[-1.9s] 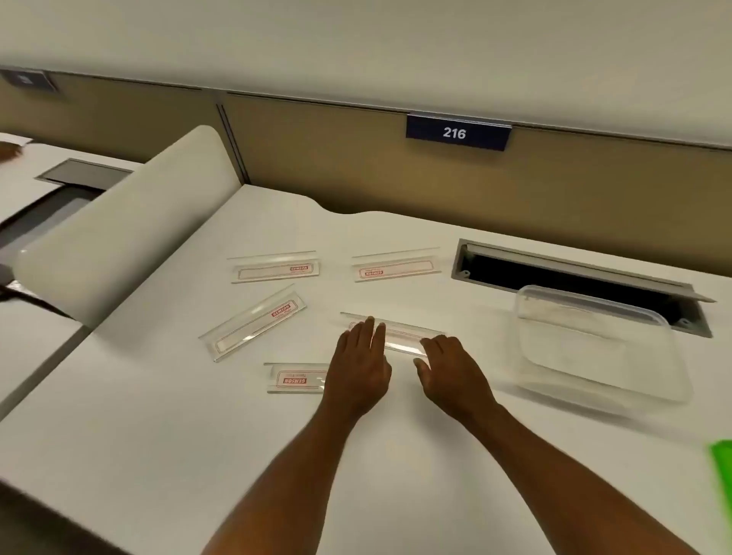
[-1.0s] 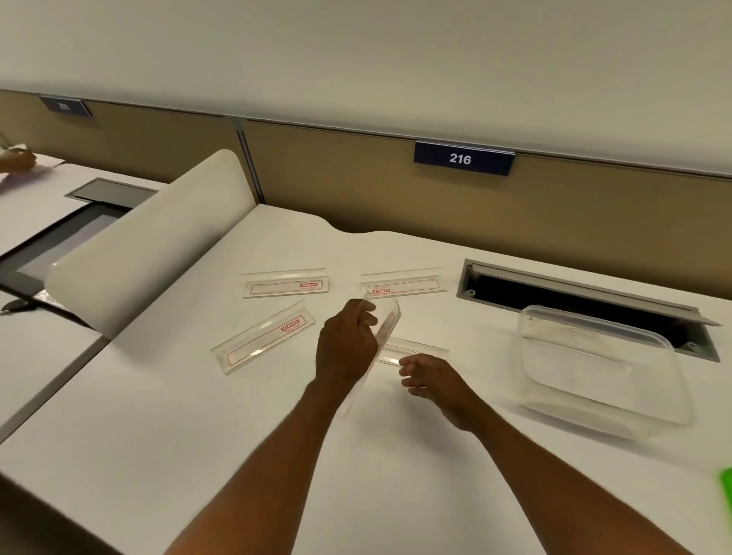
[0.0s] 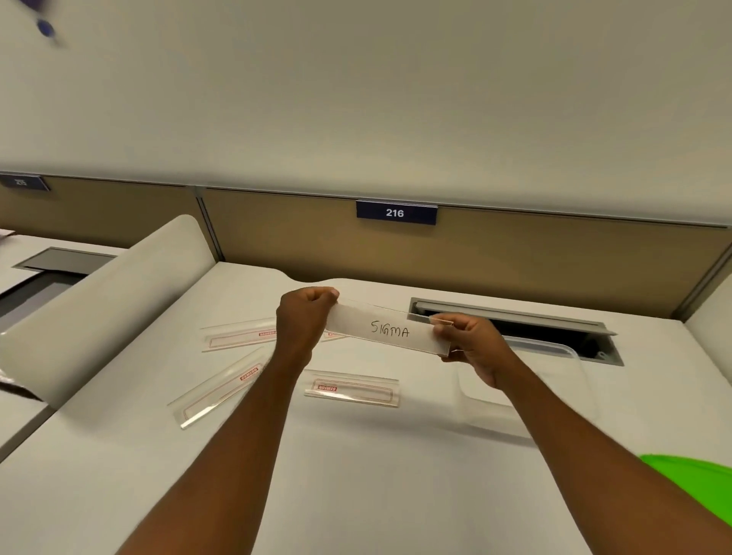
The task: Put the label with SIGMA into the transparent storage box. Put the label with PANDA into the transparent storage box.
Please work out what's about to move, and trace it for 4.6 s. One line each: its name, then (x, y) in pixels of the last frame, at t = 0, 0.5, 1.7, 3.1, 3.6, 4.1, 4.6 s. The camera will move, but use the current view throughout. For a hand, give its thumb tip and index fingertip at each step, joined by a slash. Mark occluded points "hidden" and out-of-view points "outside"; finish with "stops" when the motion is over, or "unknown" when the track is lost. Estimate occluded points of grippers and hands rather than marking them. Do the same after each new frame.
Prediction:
clear label holder marked SIGMA: (387, 328) (482, 336) (521, 361) (519, 372) stops
left hand: (333, 289)/(337, 293) (423, 320)/(426, 310) (478, 352)/(473, 346) (475, 359)/(479, 364) (473, 362)/(479, 366) (445, 342)/(441, 338) (329, 386)/(331, 387)
right hand: (432, 328)/(427, 322) (533, 333)/(523, 324) (559, 368)/(558, 357) (561, 369)/(557, 368) (553, 376)/(551, 368) (484, 319)/(487, 315) (382, 373)/(387, 371)

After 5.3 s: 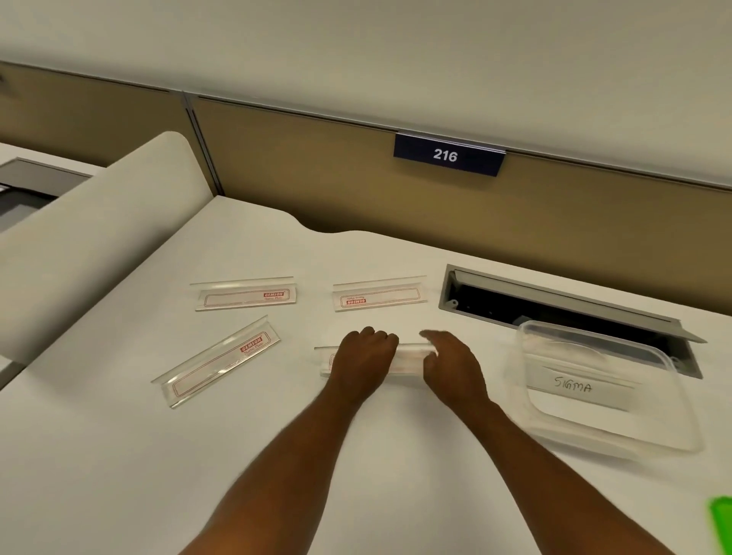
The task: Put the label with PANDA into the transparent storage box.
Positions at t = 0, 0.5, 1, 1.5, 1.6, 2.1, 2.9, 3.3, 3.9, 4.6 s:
clear label holder marked PANDA: (375, 360) (412, 288) (423, 283) (484, 294) (500, 296) (592, 335) (612, 367) (611, 367) (598, 372) (581, 379)
left hand: (369, 364)/(378, 363) (394, 278)/(397, 277) (405, 279)/(413, 271) (412, 252)/(415, 257) (430, 264)/(430, 257) (512, 308)/(512, 289) (550, 351)/(542, 334) (560, 357)/(543, 334) (542, 360)/(533, 347) (533, 353)/(524, 346)
right hand: (432, 355)/(423, 333) (447, 315)/(442, 313) (468, 314)/(453, 306) (531, 313)/(525, 299) (550, 317)/(544, 302) (646, 353)/(649, 337) (664, 381)/(651, 359) (660, 384)/(650, 361) (642, 380)/(633, 362) (617, 386)/(612, 369)

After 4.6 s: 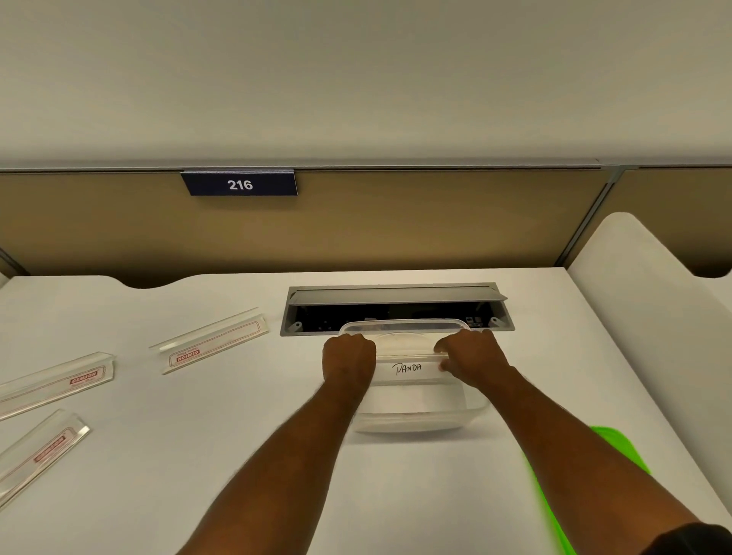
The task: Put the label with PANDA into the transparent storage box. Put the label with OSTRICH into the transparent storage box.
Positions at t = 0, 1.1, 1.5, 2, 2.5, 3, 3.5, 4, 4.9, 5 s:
clear label holder marked OSTRICH: (212, 341) (212, 341) (212, 341) (204, 337) (213, 317) (186, 260) (206, 256) (312, 281) (412, 349) (413, 350)
left hand: (359, 356)/(354, 352) (248, 348)/(249, 347) (152, 353)/(158, 354) (197, 345)/(199, 339) (201, 341)/(200, 329) (177, 271)/(179, 275) (171, 256)/(191, 260) (242, 255)/(241, 247) (362, 343)/(356, 330) (363, 343)/(357, 333)
right hand: (439, 362)/(436, 347) (294, 329)/(302, 316) (234, 339)/(247, 333) (246, 335)/(260, 331) (256, 320)/(260, 338) (223, 281)/(224, 286) (243, 280)/(247, 278) (358, 297)/(356, 277) (449, 358)/(443, 337) (450, 358)/(444, 336)

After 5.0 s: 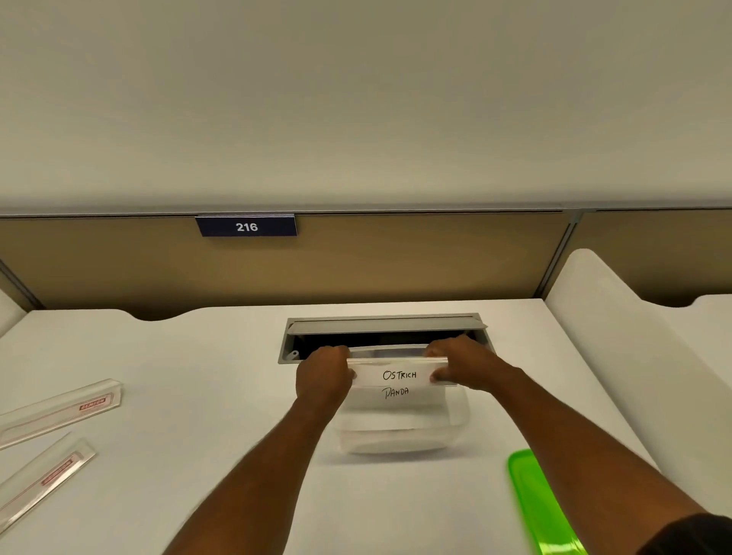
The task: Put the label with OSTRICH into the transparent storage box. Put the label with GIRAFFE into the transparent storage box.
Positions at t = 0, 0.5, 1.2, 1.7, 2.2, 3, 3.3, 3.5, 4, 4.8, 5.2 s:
clear label holder marked OSTRICH: (398, 372) (396, 378) (395, 387) stops
clear label holder marked GIRAFFE: (27, 485) (27, 485) (27, 485) (27, 485) (27, 485) (17, 504) (38, 461) (61, 421) (119, 374) (284, 339) (385, 356)
left hand: (354, 366)/(348, 357) (353, 374)/(348, 365) (355, 386)/(348, 375) (353, 368)/(346, 360) (163, 417)/(166, 425) outside (3, 502)/outside (20, 432)/(24, 430) (81, 382)/(85, 380) (225, 309)/(227, 318) (330, 351)/(325, 323)
right hand: (432, 380)/(427, 360) (424, 383)/(421, 360) (424, 390)/(418, 370) (399, 356)/(405, 344) (203, 397)/(213, 387) (68, 473)/(89, 459) (91, 445)/(107, 454) (113, 423)/(115, 439) (103, 395)/(116, 399) (303, 362)/(306, 345) (406, 374)/(408, 353)

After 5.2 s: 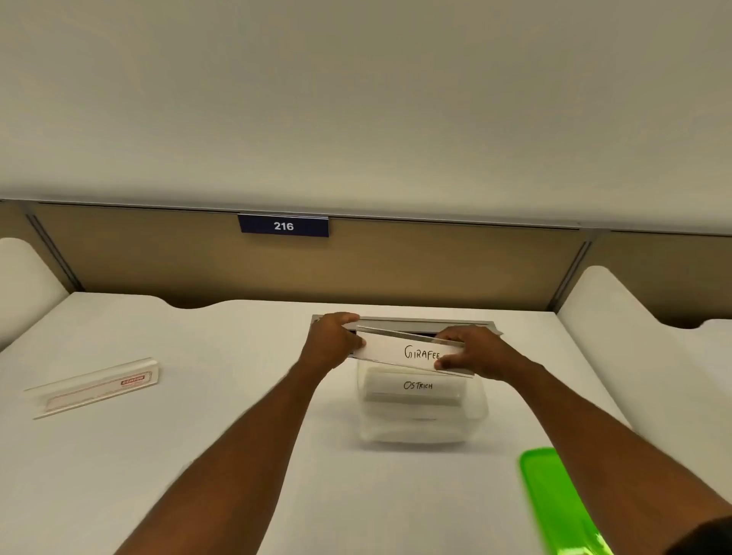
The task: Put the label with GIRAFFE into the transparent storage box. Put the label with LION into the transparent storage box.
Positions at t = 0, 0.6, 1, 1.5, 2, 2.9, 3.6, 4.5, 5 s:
clear label holder marked GIRAFFE: (412, 350) (414, 385) (416, 397) (416, 407) (415, 415) stops
left hand: (363, 341)/(358, 317) (378, 387)/(369, 363) (375, 392)/(370, 381) (372, 399)/(368, 384) (370, 396)/(369, 388) (376, 390)/(375, 391) (383, 378)/(377, 369) (110, 376)/(116, 379) (122, 383)/(128, 380)
right hand: (433, 366)/(434, 348) (438, 395)/(436, 374) (441, 403)/(437, 380) (440, 412)/(432, 383) (437, 416)/(429, 394) (438, 418)/(432, 397) (408, 387)/(410, 376) (154, 374)/(165, 369) (159, 371)/(169, 372)

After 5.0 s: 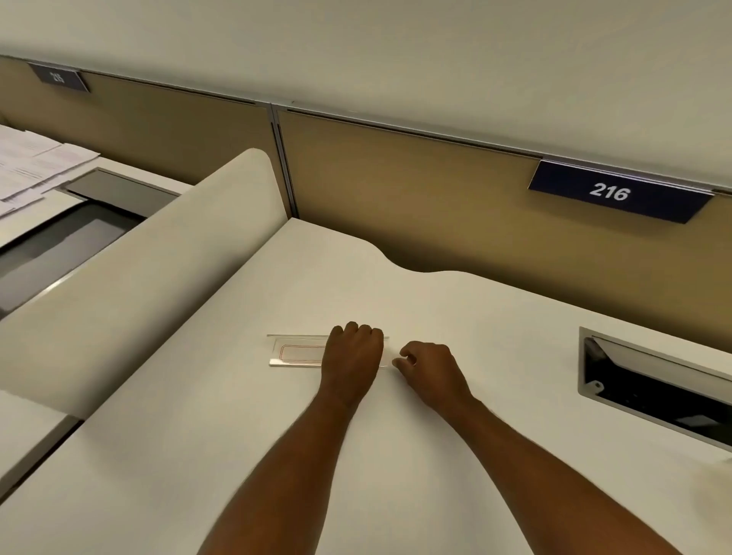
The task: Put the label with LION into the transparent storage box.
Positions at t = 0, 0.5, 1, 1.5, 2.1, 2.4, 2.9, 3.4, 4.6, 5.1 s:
clear label holder marked LION: (329, 351) (385, 314) (465, 300) (535, 320) (715, 383) outside outside outside outside outside
left hand: (358, 360)/(367, 359) (401, 295)/(396, 285) (413, 264)/(420, 262) (427, 254)/(447, 282) (604, 331)/(614, 327) (728, 406)/(729, 376) outside outside outside outside
right hand: (396, 356)/(402, 357) (459, 327)/(449, 327) (530, 351)/(501, 335) (636, 392)/(597, 342) outside outside outside outside outside outside

